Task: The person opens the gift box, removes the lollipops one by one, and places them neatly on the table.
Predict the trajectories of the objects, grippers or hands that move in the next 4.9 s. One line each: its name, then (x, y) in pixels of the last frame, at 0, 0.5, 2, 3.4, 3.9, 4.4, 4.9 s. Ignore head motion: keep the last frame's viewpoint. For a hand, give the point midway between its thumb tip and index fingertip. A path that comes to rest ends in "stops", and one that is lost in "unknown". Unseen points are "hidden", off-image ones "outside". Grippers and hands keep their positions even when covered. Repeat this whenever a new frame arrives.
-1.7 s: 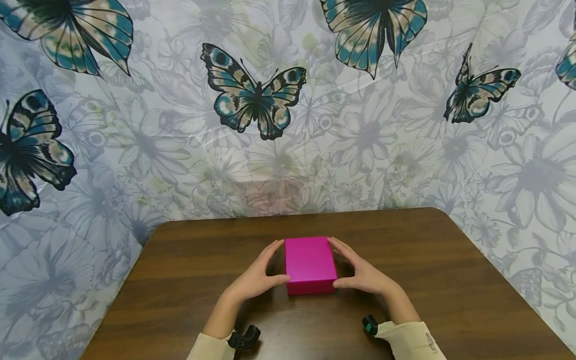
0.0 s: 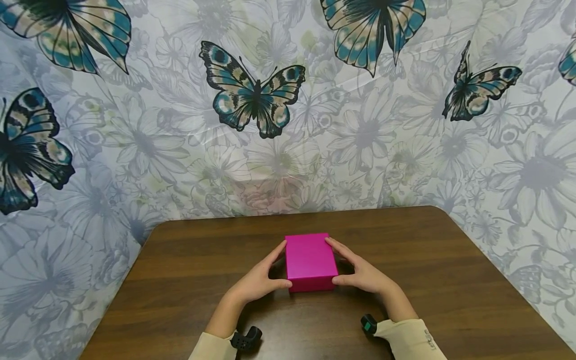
pink gift box lid: (311, 258) (311, 256) (324, 257) (327, 252) (333, 271) (345, 263) (344, 257)
right hand: (330, 260) (330, 259) (346, 262) (347, 251) (352, 250) (361, 238) (366, 238)

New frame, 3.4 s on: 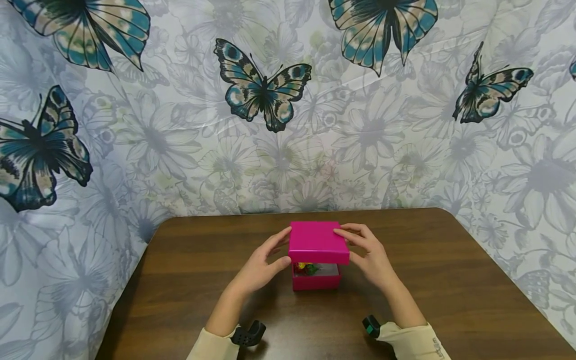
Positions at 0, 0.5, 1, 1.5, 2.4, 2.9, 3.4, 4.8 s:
pink gift box lid: (319, 242) (322, 260) (333, 254) (332, 248) (324, 249) (303, 237) (286, 239) (246, 249)
left hand: (292, 245) (298, 249) (311, 270) (316, 260) (298, 242) (275, 227) (259, 227) (223, 236)
right hand: (338, 243) (341, 242) (351, 232) (356, 233) (347, 233) (328, 241) (306, 249) (263, 260)

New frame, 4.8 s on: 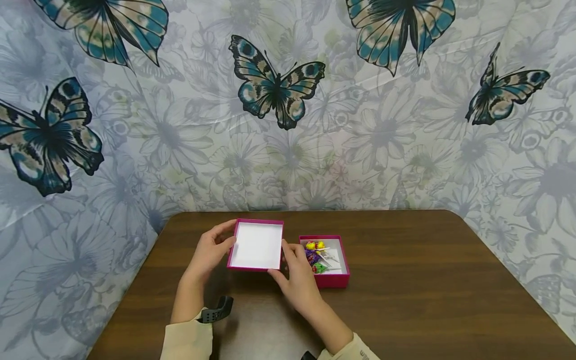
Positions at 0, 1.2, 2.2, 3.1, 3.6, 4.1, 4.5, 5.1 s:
pink gift box lid: (256, 245) (257, 257) (257, 264) stops
left hand: (234, 231) (236, 242) (237, 254) (235, 243) (238, 227) (254, 218) (279, 225) (303, 244)
right hand: (273, 256) (274, 267) (274, 272) (272, 271) (269, 268) (280, 252) (298, 240) (319, 232)

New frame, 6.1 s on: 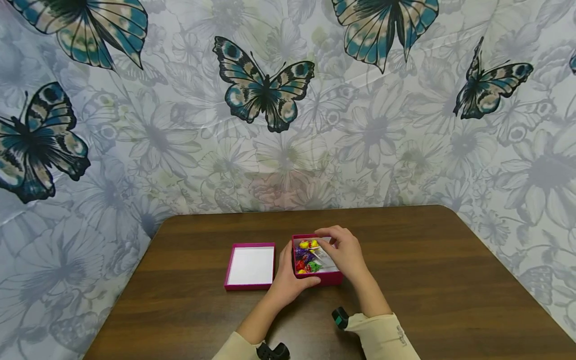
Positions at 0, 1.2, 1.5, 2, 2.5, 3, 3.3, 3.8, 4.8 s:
purple lollipop: (303, 255) (303, 255) (304, 254) (304, 254) (304, 254) (305, 254) (305, 253) (315, 233) (349, 231)
right hand: (316, 238) (320, 247) (321, 248) (321, 249) (321, 249) (322, 248) (322, 247) (334, 233) (364, 236)

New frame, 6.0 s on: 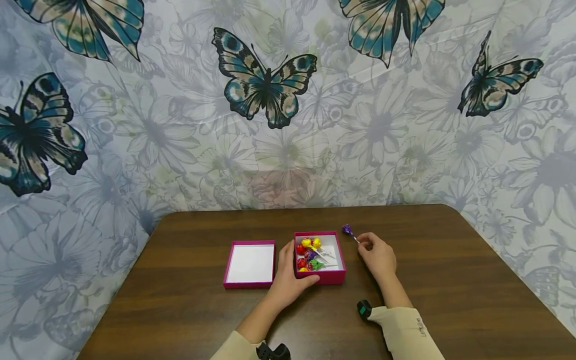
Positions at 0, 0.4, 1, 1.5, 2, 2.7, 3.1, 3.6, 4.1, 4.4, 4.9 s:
right hand: (360, 244) (355, 246) (353, 245) (353, 241) (350, 232) (325, 243) (319, 251) (316, 260) (315, 263) stops

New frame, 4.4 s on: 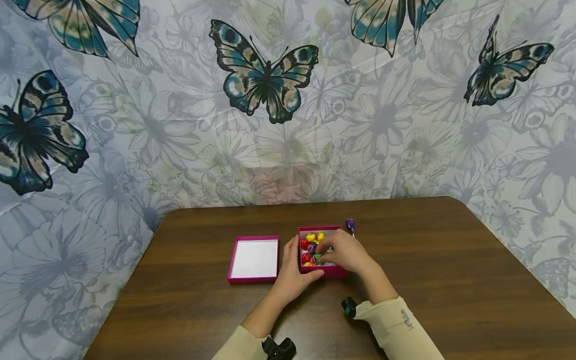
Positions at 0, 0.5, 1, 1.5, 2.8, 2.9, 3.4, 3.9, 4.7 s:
green lollipop: (319, 259) (319, 259) (319, 259) (319, 260) (319, 239) (320, 237) (331, 226) (350, 219) (368, 229)
right hand: (319, 259) (317, 260) (318, 260) (318, 261) (319, 239) (320, 236) (330, 226) (349, 216) (370, 224)

